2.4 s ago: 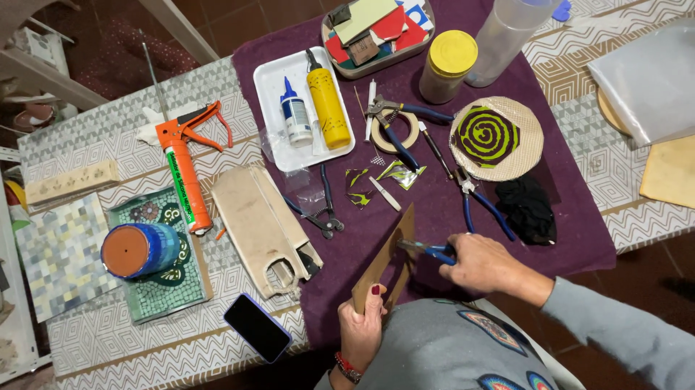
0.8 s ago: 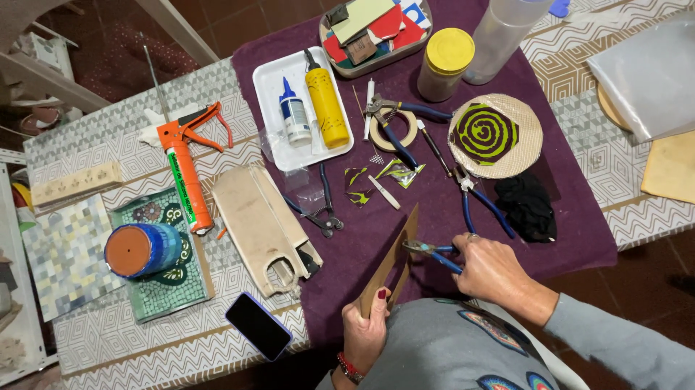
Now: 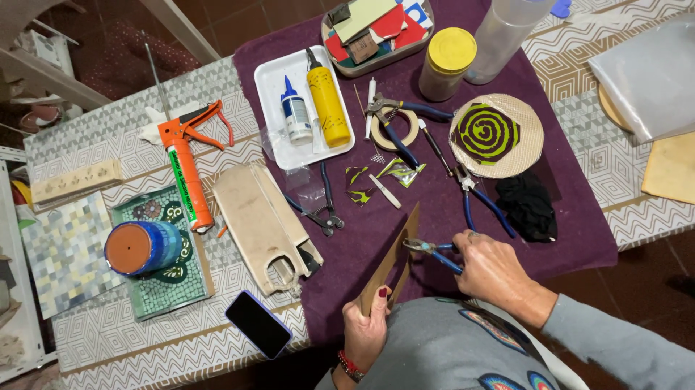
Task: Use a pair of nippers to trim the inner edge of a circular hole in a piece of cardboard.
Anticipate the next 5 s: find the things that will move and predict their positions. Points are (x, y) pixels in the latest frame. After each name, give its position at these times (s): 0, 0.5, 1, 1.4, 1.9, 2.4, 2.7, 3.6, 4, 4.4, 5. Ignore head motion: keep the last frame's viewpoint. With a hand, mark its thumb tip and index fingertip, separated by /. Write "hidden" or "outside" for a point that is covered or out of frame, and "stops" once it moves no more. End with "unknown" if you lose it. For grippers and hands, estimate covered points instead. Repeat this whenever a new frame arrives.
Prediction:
left hand: (385, 290)/(391, 302) (382, 289)/(390, 302) (381, 288)/(390, 295) (379, 286)/(388, 293) (378, 286)/(387, 292) (374, 286)/(384, 294) (372, 285)/(383, 294) (376, 287)/(385, 295) stops
right hand: (467, 267)/(465, 253) (467, 260)/(461, 246) (465, 257)/(455, 236) (462, 255)/(450, 231) (457, 244)/(450, 229) (461, 262)/(466, 248) (459, 264)/(461, 243) (453, 267)/(457, 243) (457, 272)/(460, 270) (460, 274)/(462, 259) (458, 273)/(461, 256)

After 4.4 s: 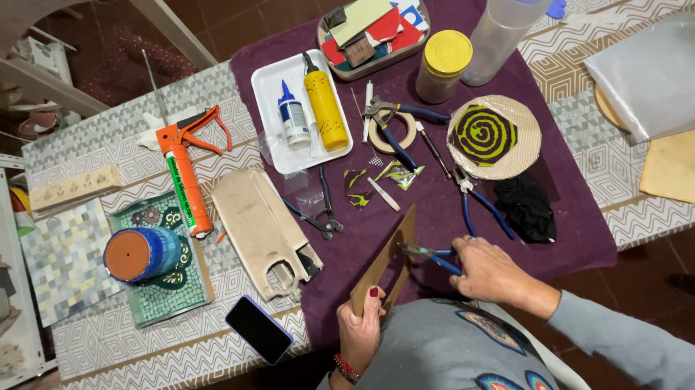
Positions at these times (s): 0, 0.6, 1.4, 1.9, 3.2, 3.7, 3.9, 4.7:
left hand: (377, 290)/(385, 296) (378, 289)/(387, 301) (384, 294)/(389, 310) (386, 295)/(387, 315) (388, 295)/(388, 314) (389, 295)/(385, 318) (390, 296)/(386, 319) (388, 294)/(390, 307)
right hand: (459, 276)/(461, 261) (457, 274)/(459, 258) (461, 278)/(467, 267) (465, 280)/(465, 263) (470, 276)/(469, 263) (471, 274)/(469, 259) (473, 270)/(470, 257) (460, 274)/(467, 251)

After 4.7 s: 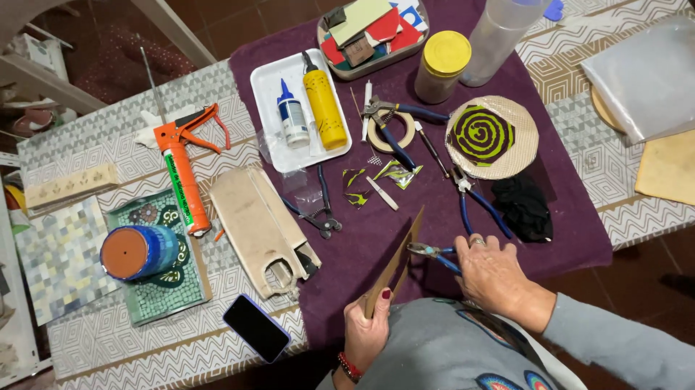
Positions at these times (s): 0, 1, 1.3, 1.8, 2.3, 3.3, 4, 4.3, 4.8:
brown cardboard piece with circular hole: (395, 262) (391, 262) (391, 262) (389, 261) (390, 262) (383, 260) (380, 255) stops
blue-handled nippers: (435, 252) (431, 251) (430, 251) (429, 249) (430, 250) (421, 246) (418, 242) stops
left hand: (389, 293)/(390, 306) (382, 290)/(389, 300) (382, 289)/(389, 303) (383, 291)/(389, 302) (384, 292)/(388, 308) (377, 288)/(386, 298) (372, 280)/(381, 294) stops
right hand: (460, 273)/(467, 251) (456, 274)/(472, 252) (461, 256)/(469, 251) (465, 258)/(467, 249) (468, 260)/(469, 250) (459, 240)/(460, 236) (450, 238)/(452, 226) (448, 233)/(449, 220) (446, 233)/(446, 218)

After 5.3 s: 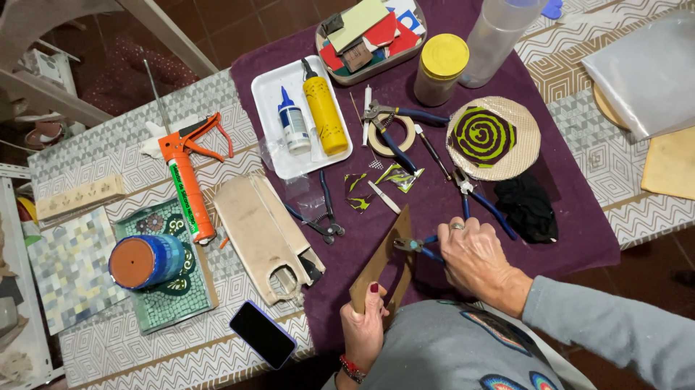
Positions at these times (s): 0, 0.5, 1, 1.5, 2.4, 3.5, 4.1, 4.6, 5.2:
blue-handled nippers: (420, 246) (422, 247) (426, 252) (429, 255) (423, 267) (412, 240) (411, 238) (416, 241) (436, 240)
left hand: (376, 285)/(387, 299) (377, 286)/(388, 299) (380, 287)/(390, 300) (385, 290)/(392, 303) (372, 284)/(385, 297) (364, 276)/(380, 292) (368, 277)/(384, 292) (374, 280)/(388, 296) (379, 285)/(388, 291)
right hand: (458, 245)/(460, 239) (450, 258)/(459, 243) (450, 273)/(469, 281) (460, 278)/(467, 286) (454, 298)/(451, 297) (443, 247)/(434, 216) (442, 233)/(440, 217) (445, 253)/(453, 237) (462, 261)/(473, 248)

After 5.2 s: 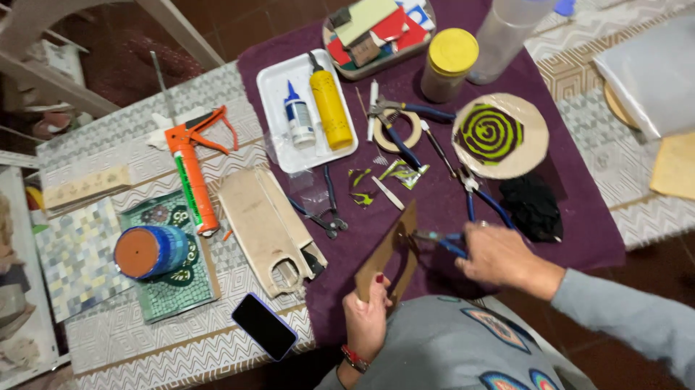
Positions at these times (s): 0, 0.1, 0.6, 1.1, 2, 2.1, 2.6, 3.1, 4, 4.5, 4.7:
blue-handled nippers: (439, 238) (439, 233) (420, 237) (415, 237) (420, 237) (421, 237) (420, 237) (421, 239) (419, 237) stops
right hand: (465, 259)/(476, 247) (463, 251)/(469, 226) (448, 235)/(444, 213) (442, 229)/(443, 216) (446, 254)/(446, 207) (446, 254)/(446, 205) (444, 251)/(451, 227) (450, 254)/(457, 236) (449, 234)/(440, 202) (444, 230)/(437, 201) (443, 229)/(435, 201)

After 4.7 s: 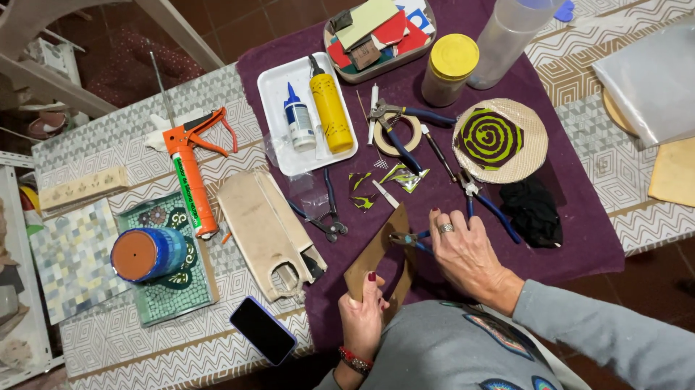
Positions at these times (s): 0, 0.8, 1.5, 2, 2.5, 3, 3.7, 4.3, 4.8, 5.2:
left hand: (373, 274)/(387, 290) (380, 276)/(392, 292) (375, 275)/(389, 290) (371, 277)/(385, 290) (374, 280)/(387, 293) (381, 281)/(390, 294) stops
right hand: (444, 231)/(436, 203) (446, 246)/(449, 227) (446, 251)/(444, 204) (440, 233)/(438, 218) (443, 240)/(444, 229) (452, 255)/(459, 235) (452, 258)/(450, 226) (451, 258)/(457, 235) (455, 259)/(459, 236) (460, 256)/(456, 231)

